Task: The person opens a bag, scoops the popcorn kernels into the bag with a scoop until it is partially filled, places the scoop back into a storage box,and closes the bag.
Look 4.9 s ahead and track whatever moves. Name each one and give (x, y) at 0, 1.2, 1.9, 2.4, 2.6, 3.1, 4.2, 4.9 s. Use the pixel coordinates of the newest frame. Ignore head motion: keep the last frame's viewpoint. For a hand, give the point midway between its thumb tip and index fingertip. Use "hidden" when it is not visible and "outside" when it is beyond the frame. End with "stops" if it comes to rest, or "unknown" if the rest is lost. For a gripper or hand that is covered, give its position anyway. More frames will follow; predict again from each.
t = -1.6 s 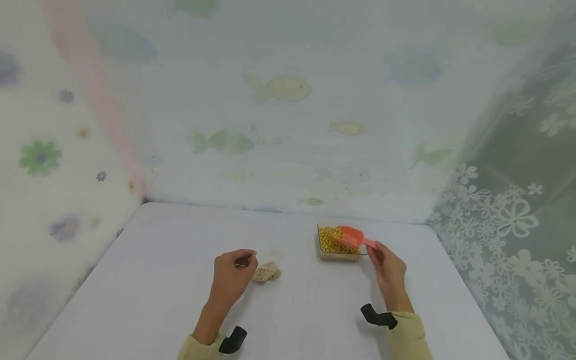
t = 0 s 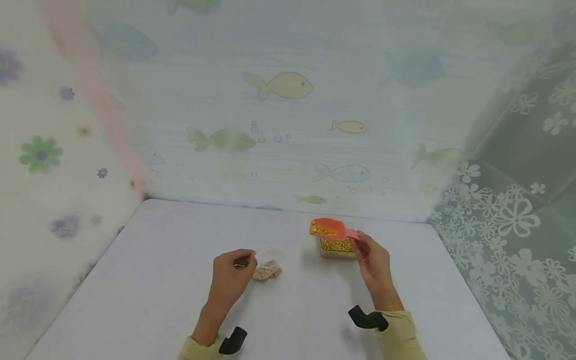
pink plastic scoop: (332, 230) (300, 242) (290, 246) (287, 253) (288, 251) (285, 251) (310, 249) (337, 245)
right hand: (357, 232) (328, 236) (318, 239) (313, 243) (313, 241) (303, 241) (328, 247) (356, 242)

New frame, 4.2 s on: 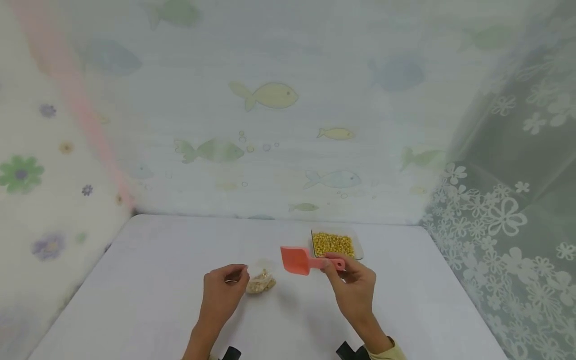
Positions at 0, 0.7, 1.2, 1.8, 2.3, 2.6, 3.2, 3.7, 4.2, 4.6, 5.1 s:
pink plastic scoop: (303, 261) (331, 255) (356, 244) (355, 247) (352, 249) (352, 249) (351, 248) stops
right hand: (322, 258) (350, 251) (369, 243) (366, 241) (368, 244) stops

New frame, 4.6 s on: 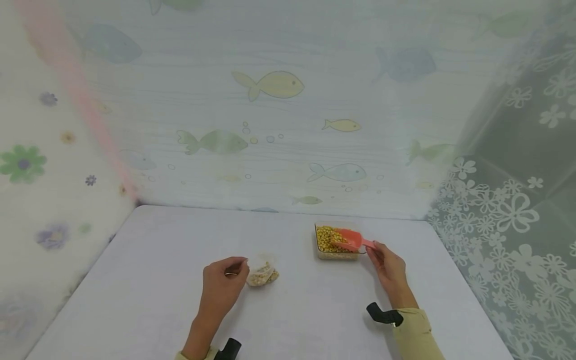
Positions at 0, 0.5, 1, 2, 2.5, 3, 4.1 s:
pink plastic scoop: (352, 240) (352, 239) (350, 237) (341, 235) (326, 240) (317, 243) (303, 243)
right hand: (372, 241) (374, 240) (373, 238) (364, 235) (351, 239) (341, 239) (330, 237)

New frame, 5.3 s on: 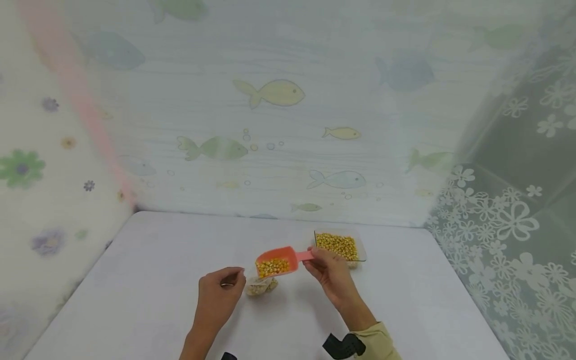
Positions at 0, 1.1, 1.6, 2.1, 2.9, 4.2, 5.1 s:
pink plastic scoop: (282, 261) (277, 264) (273, 267) (272, 269) (300, 255) (359, 247) (353, 250)
right hand: (308, 249) (301, 250) (293, 255) (287, 260) (322, 251) (371, 244) (368, 246)

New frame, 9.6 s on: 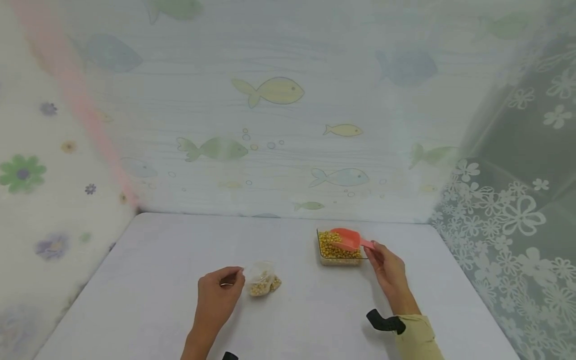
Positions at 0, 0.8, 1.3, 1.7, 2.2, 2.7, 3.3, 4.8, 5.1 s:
pink plastic scoop: (348, 239) (345, 239) (334, 242) (319, 248) (297, 261) (283, 262) (276, 263) (307, 248) (339, 239)
right hand: (372, 241) (369, 239) (359, 240) (344, 245) (322, 251) (309, 250) (300, 249) (326, 242) (358, 234)

